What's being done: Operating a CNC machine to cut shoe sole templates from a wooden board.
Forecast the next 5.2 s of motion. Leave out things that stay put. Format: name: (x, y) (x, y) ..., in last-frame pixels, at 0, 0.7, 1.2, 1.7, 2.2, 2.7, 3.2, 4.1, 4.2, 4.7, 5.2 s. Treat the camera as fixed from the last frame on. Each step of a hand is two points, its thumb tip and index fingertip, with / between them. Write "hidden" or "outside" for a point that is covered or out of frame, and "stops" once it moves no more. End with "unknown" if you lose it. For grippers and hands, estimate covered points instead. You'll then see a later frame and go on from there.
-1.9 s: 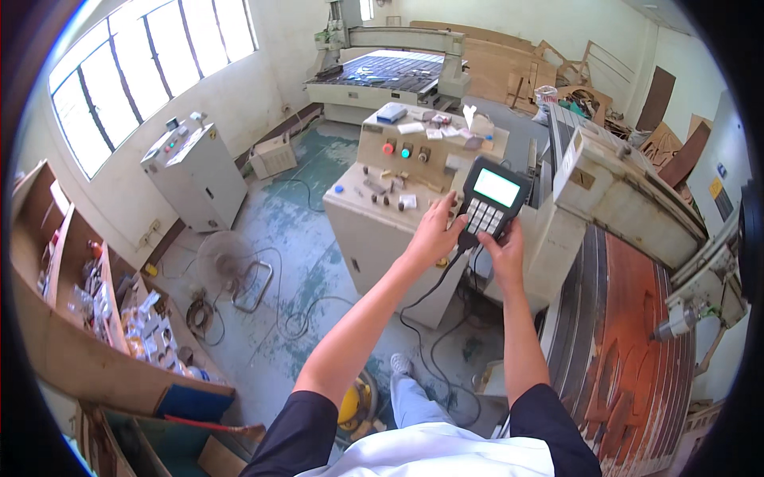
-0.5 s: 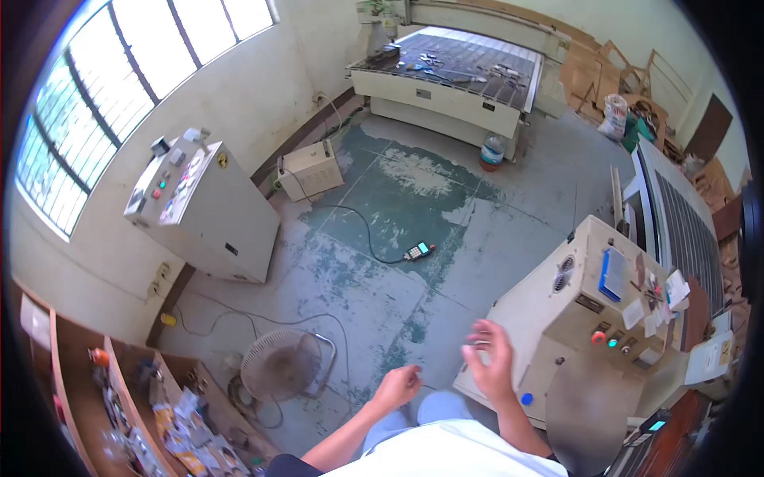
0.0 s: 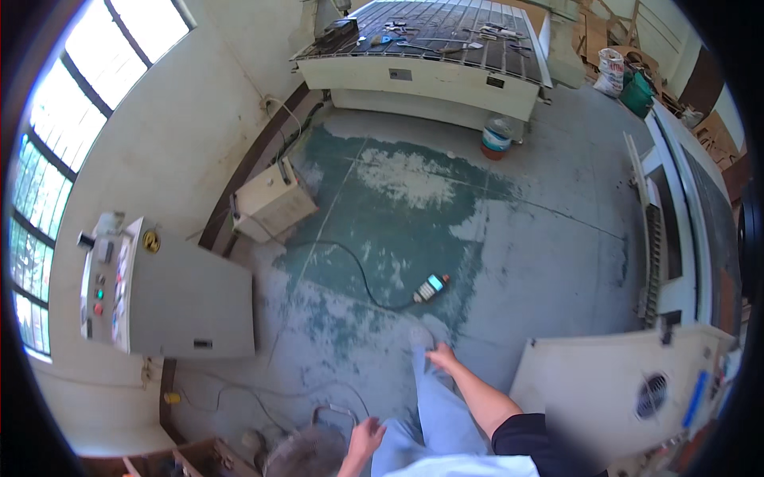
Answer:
black CNC pendant controller with orange keychain: (431, 287) (434, 288) (395, 242) (299, 118) (264, 79) (263, 71) (270, 65) (274, 65) (274, 65) (277, 63) (280, 63)
left hand: (386, 428)/(377, 420) (335, 348)/(331, 346) (360, 281)/(350, 274) (290, 132)/(291, 129) (255, 87)/(253, 89) (255, 78)/(253, 80) (263, 71)/(261, 73) (267, 70)/(263, 73) (268, 72)/(264, 73) (273, 72)/(267, 71) (277, 74)/(271, 73)
right hand: (426, 356)/(434, 349) (419, 290)/(444, 298) (386, 263)/(399, 250) (311, 135)/(324, 113) (270, 83)/(279, 73) (269, 75)/(277, 67) (277, 67)/(284, 62) (281, 68)/(287, 61) (281, 68)/(288, 62) (285, 65)/(290, 60) (286, 63)/(293, 58)

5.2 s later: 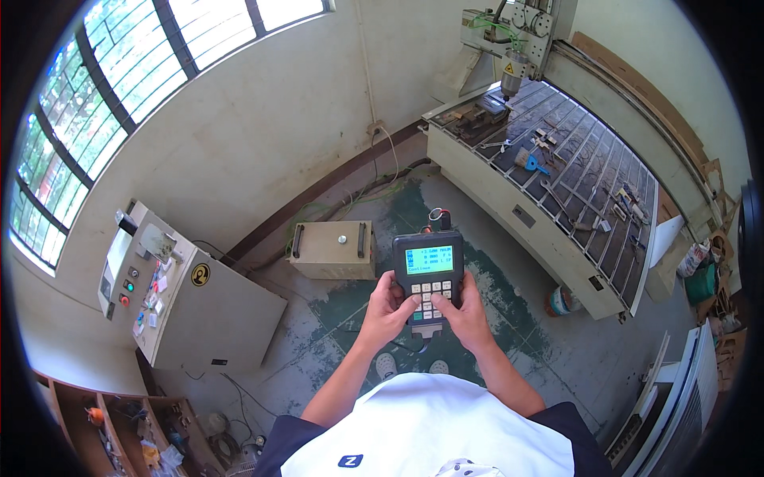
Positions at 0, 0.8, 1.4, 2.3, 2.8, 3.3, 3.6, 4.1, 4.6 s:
black CNC pendant controller with orange keychain: (429, 277) (434, 284) (435, 286) (435, 289) (434, 291) (435, 290) (436, 290) (434, 291) (428, 286)
left hand: (419, 299)/(412, 277) (424, 304)/(414, 282) (424, 306)/(414, 285) (423, 311)/(413, 288) (423, 312)/(413, 291) (425, 311)/(414, 289) (425, 311)/(415, 290) (424, 313)/(415, 289) (417, 304)/(408, 285)

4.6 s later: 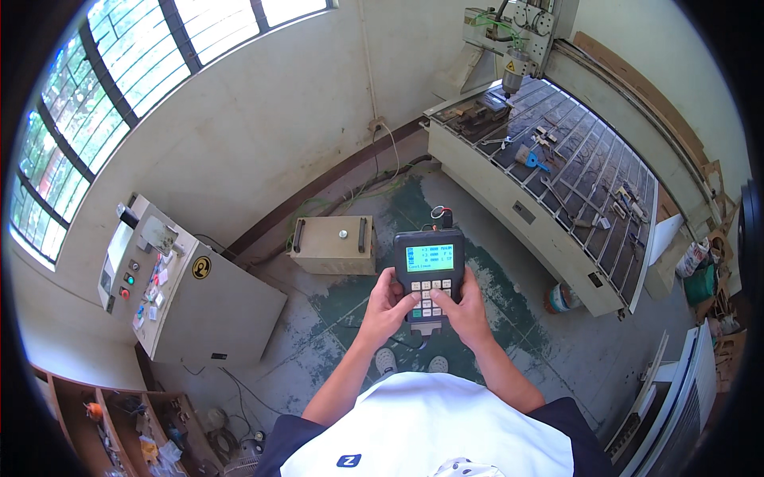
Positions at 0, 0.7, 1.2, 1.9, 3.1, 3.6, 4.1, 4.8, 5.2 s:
black CNC pendant controller with orange keychain: (430, 275) (407, 256) (392, 250) (411, 219) (429, 202) (430, 202) stops
left hand: (419, 294)/(410, 274) (394, 265)/(389, 253) (381, 258)/(378, 244) (401, 224)/(398, 214) (421, 201)/(412, 206) (425, 201)/(418, 205) (431, 199)/(422, 202) stops
right hand: (436, 290)/(445, 271) (419, 266)/(422, 254) (392, 266)/(412, 249) (410, 227)/(426, 222) (436, 197)/(440, 201) (436, 200)/(440, 205) stops

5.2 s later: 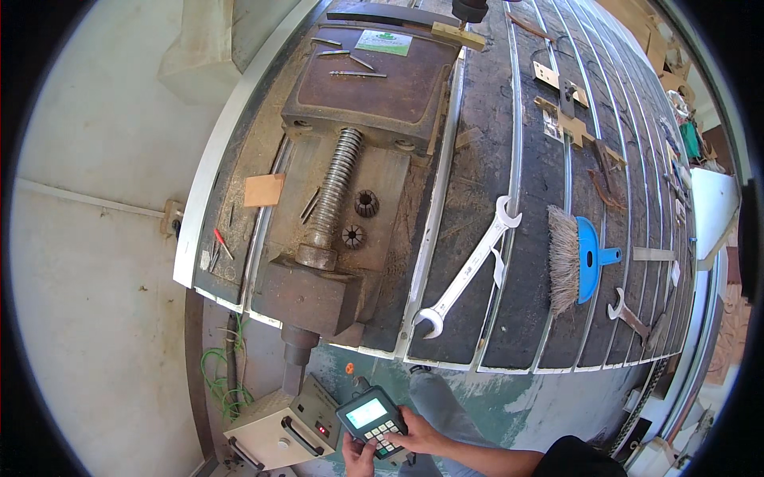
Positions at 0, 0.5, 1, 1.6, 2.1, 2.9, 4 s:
black CNC pendant controller with orange keychain: (374, 422) (375, 422) (375, 422) (378, 419) (374, 422) (381, 418) (393, 415)
right hand: (383, 435)/(394, 414) (387, 435)/(396, 415) (387, 433)/(396, 416) (388, 430)/(394, 409) (386, 435)/(392, 413) (393, 433)/(400, 410) (406, 425)/(412, 400)

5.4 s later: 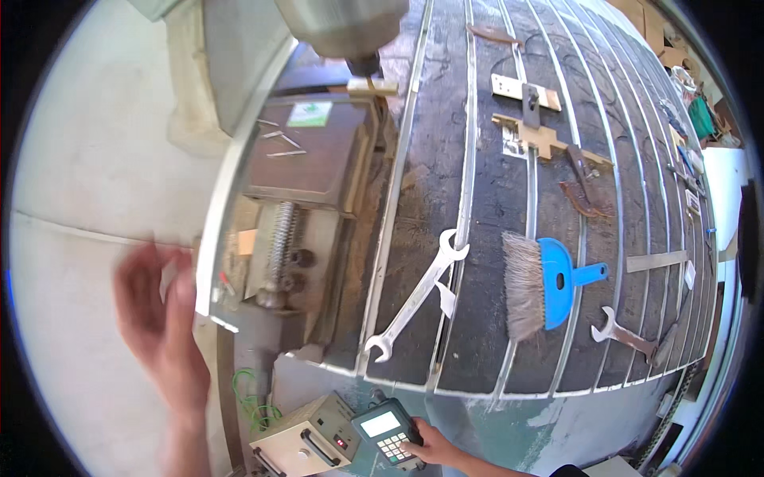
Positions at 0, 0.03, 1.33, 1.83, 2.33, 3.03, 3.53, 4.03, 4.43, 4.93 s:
left hand: (187, 268)/(161, 229) (189, 319)/(165, 286) unknown

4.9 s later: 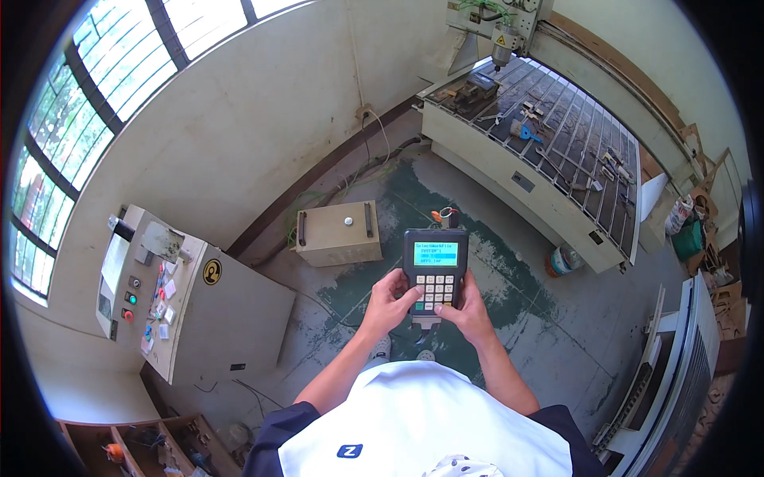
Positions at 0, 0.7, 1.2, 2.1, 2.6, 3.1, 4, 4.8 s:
black CNC pendant controller with orange keychain: (436, 271) (434, 274) (437, 277) (437, 281) (430, 285) (312, 268) (154, 229) (170, 247)
left hand: (421, 288)/(418, 280) (420, 292)/(417, 283) (423, 313)/(421, 286) (426, 318)/(421, 288) (422, 322)/(415, 293) (311, 295)/(298, 283) (158, 240)/(149, 245) (184, 249)/(174, 254)
right hand: (438, 306)/(449, 263) (438, 310)/(448, 267) (441, 314)/(450, 268) (444, 317)/(451, 271) (440, 320)/(444, 271) (327, 299)/(319, 247) (168, 235)/(160, 208) (320, 290)/(330, 269)

